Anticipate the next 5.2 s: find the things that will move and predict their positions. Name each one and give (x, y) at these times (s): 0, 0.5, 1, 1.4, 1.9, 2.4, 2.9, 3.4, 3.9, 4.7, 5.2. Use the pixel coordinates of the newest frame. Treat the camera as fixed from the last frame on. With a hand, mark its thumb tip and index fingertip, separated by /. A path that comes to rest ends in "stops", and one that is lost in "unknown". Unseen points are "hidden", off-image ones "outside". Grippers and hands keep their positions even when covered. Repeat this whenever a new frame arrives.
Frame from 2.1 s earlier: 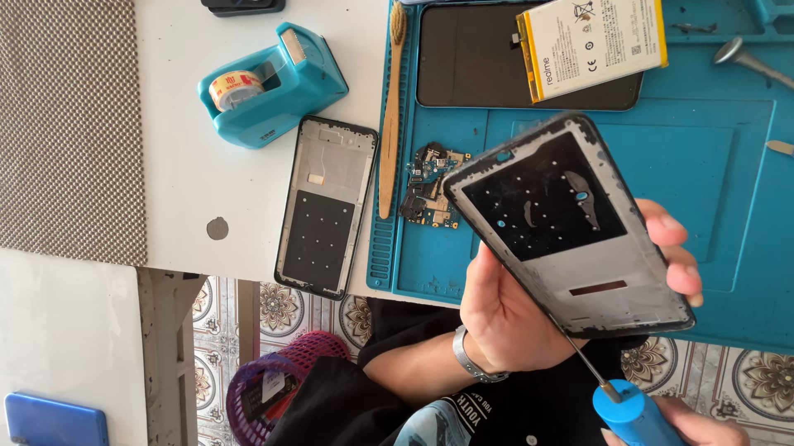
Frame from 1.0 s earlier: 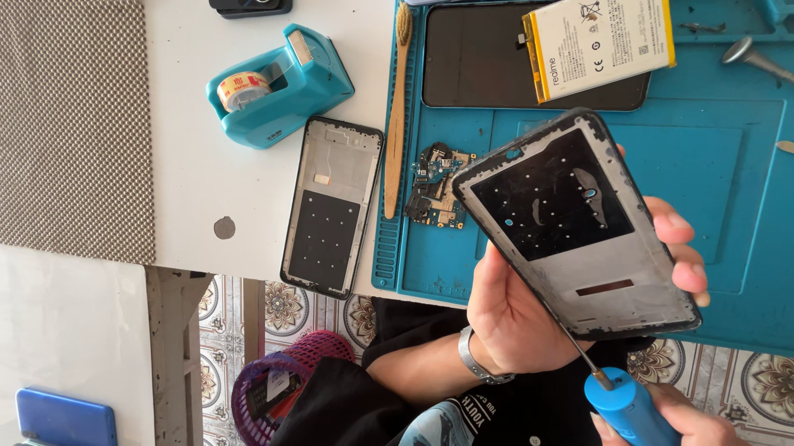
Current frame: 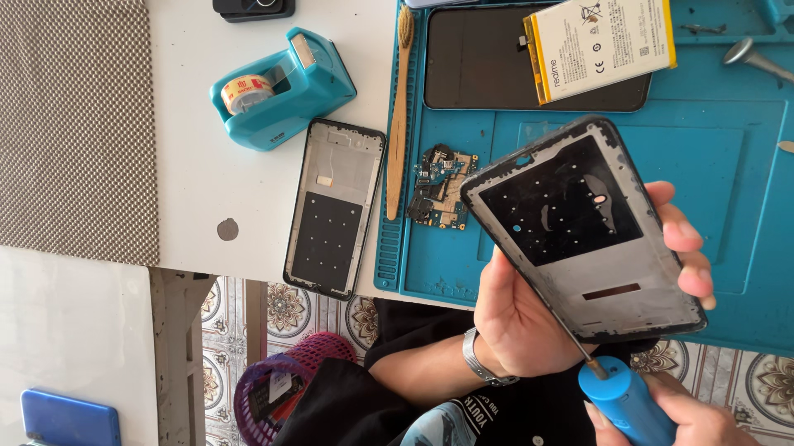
black and silver phone midframe: (584, 235) (586, 236) (587, 237) (583, 235) (586, 237) (585, 236) (593, 243) (593, 197) (612, 162) (615, 166) (619, 163)
blue rotary glue remover tool: (622, 395) (618, 392) (618, 388) (616, 387) (613, 387) (671, 409) (735, 432) (716, 412) (713, 394) (724, 404) (760, 408)
left hand: (493, 235)/(639, 223) (499, 237)/(647, 221) (498, 236)/(647, 217) (497, 237)/(649, 213) (496, 250)/(645, 211) (484, 247)/(648, 214) (445, 226)/(637, 185) (653, 257)/(635, 160) (678, 257)/(669, 185) (688, 267)/(673, 191) (692, 263)/(650, 182)
right hand: (595, 386)/(660, 385) (591, 402)/(651, 378) (592, 405)/(617, 371) (594, 406)/(623, 368) (589, 404)/(597, 364) (634, 406)/(642, 365) (716, 442)/(679, 422) (693, 427)/(754, 406) (692, 405)/(756, 392) (704, 421)/(777, 399) (735, 415)/outside

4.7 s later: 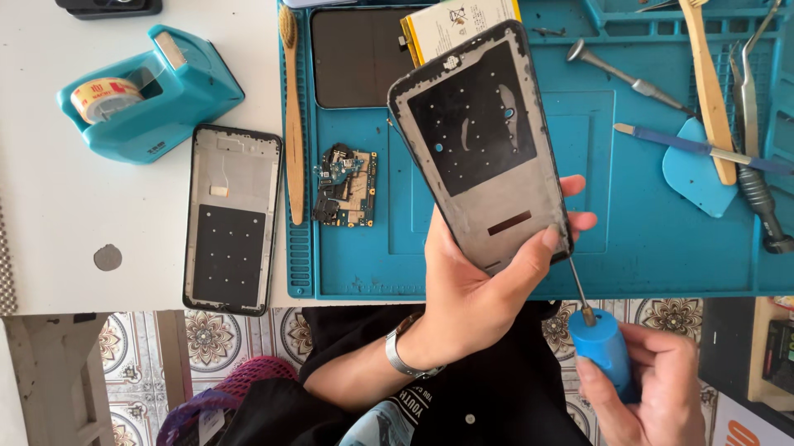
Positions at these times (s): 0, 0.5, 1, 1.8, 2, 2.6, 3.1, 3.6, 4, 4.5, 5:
black and silver phone midframe: (481, 154) (483, 150) (467, 155) (473, 156) (472, 158) (486, 160) (487, 159) (496, 162) stops
blue rotary glue remover tool: (599, 347) (622, 344) (597, 345) (603, 333) (602, 331) (608, 323) (610, 321) (618, 316) (621, 311) (611, 309) (612, 305)
left hand: (547, 234)/(528, 171) (547, 229)/(509, 165) (538, 231)/(509, 166) (537, 227)/(491, 163) (536, 228)/(488, 165) (544, 236)/(494, 170) (543, 233)/(496, 167) (546, 234)/(504, 174) (548, 241)/(510, 183) stops
right hand: (587, 365)/(633, 334) (606, 354)/(649, 326) (579, 356)/(615, 345) (583, 345)/(629, 337) (580, 339)/(628, 332) (586, 332)/(641, 324) (586, 327)/(646, 318) (591, 325)/(653, 313) (589, 321)/(656, 305) (582, 317)/(646, 305) (582, 312)/(647, 295)

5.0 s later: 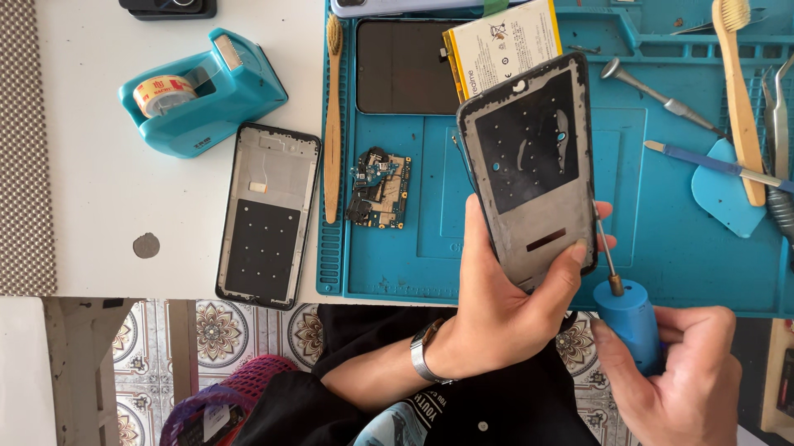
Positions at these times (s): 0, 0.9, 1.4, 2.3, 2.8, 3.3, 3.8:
black and silver phone midframe: (531, 173) (535, 179) (541, 181) (542, 184) (546, 186) (547, 187) (553, 184)
blue rotary glue remover tool: (628, 318) (634, 309) (639, 302) (638, 295) (646, 291) (647, 287) (657, 280)
left hand: (576, 249)/(539, 192) (582, 256)/(544, 202) (583, 259)/(547, 197) (580, 261)/(550, 191) (585, 261)/(554, 193) (586, 261)/(557, 192) (587, 260)/(563, 187)
right hand: (598, 323)/(662, 311) (604, 312)/(672, 295) (608, 307)/(680, 293) (608, 300)/(681, 292) (611, 294)/(687, 281) (615, 293)/(691, 284) (624, 286)/(704, 277)

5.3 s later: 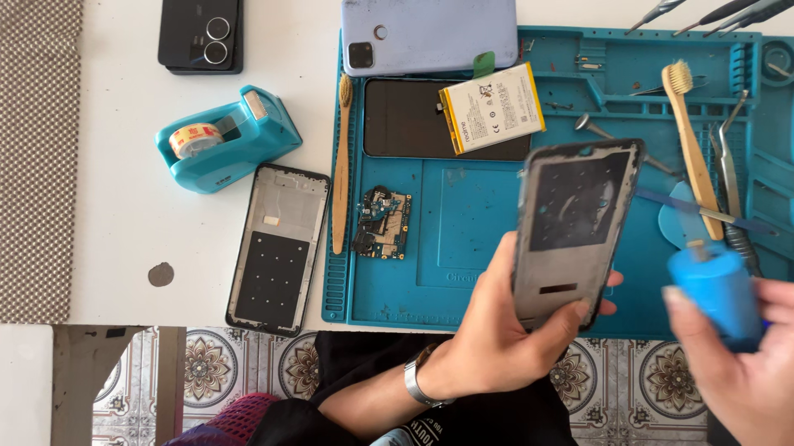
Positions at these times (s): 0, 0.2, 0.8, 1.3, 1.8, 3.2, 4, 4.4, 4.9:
black and silver phone midframe: (572, 235) (515, 223) (454, 220) (413, 264) (436, 298) (443, 295) (459, 297) stops
blue rotary glue remover tool: (715, 290) (740, 321) (587, 383) (560, 407) (582, 396) (584, 375) (593, 364) (596, 358) (597, 359)
left hand: (580, 303)/(565, 242) (561, 288)/(541, 227) (523, 269)/(513, 210) (401, 337)/(435, 213) (525, 294)/(504, 211) (539, 298)/(527, 237) (547, 313)/(546, 258) (548, 307)/(509, 247) (546, 304)/(511, 238)
right hand: (680, 301)/(724, 296) (701, 323)/(706, 326) (573, 402)/(604, 375) (550, 415)/(575, 394) (571, 410)/(593, 397) (563, 382)/(607, 375) (571, 373)/(616, 367) (573, 366)/(621, 362) (576, 367)/(624, 363)

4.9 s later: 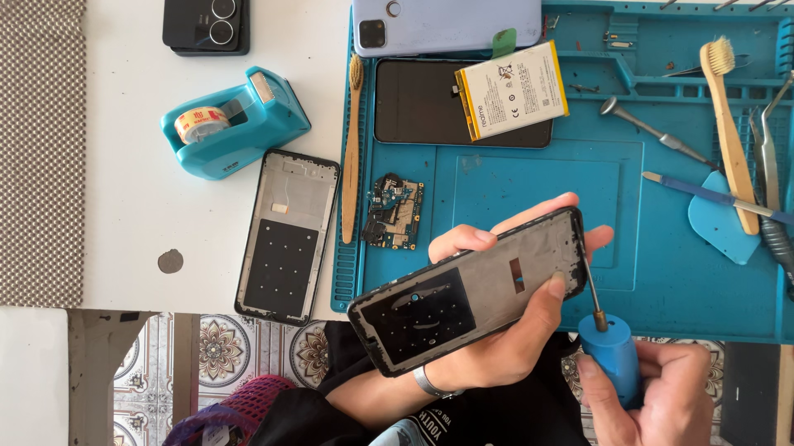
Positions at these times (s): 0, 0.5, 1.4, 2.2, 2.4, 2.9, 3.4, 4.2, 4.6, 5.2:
black and silver phone midframe: (469, 290) (466, 286) (475, 283) (483, 284) (481, 283) (472, 280) (473, 280) (449, 278) (459, 286) (470, 294)
blue rotary glue remover tool: (610, 351) (615, 357) (639, 356) (662, 350) (663, 349) (649, 354) (651, 353) (685, 359) (653, 377) (628, 361)
left hand: (559, 296)/(523, 227) (557, 293)/(540, 229) (558, 292)/(519, 235) (562, 294)/(538, 233) (561, 295)/(534, 233) (554, 291)/(521, 230) (559, 296)/(532, 231) (540, 290)/(496, 220) (559, 296)/(571, 217) (561, 294)/(528, 232)
right hand: (588, 358)/(638, 355) (591, 363)/(646, 360) (612, 362)/(674, 354) (635, 360)/(700, 350) (636, 356)/(701, 348) (627, 364)/(687, 354) (627, 361)/(689, 353) (687, 363)/(679, 346) (646, 391)/(661, 369) (620, 372)/(641, 351)

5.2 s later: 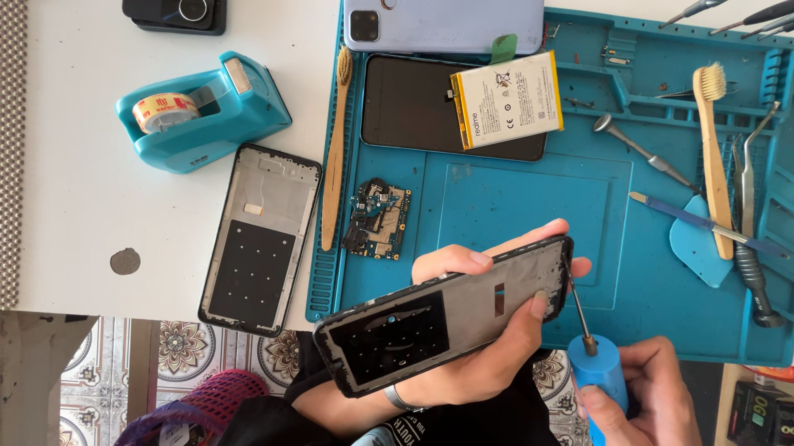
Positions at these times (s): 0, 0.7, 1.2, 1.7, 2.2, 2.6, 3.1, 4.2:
black and silver phone midframe: (447, 313) (444, 309) (441, 303) (442, 297) (437, 295) (434, 298) (439, 301) (433, 303)
blue rotary glue remover tool: (597, 373) (591, 365) (590, 362) (591, 362) (587, 359) stops
left hand: (540, 317)/(511, 251) (531, 307)/(493, 249) (534, 308)/(530, 233) (539, 316)/(549, 262) (534, 301)/(515, 235) (531, 307)/(544, 243) (529, 309)/(525, 245) (531, 314)/(538, 243)
right hand: (589, 385)/(609, 363) (579, 373)/(609, 360) (579, 371)/(605, 359) (580, 371)/(604, 361) (576, 373)/(602, 355) (577, 375)/(604, 359) (576, 373)/(601, 356) (575, 368)/(598, 355)

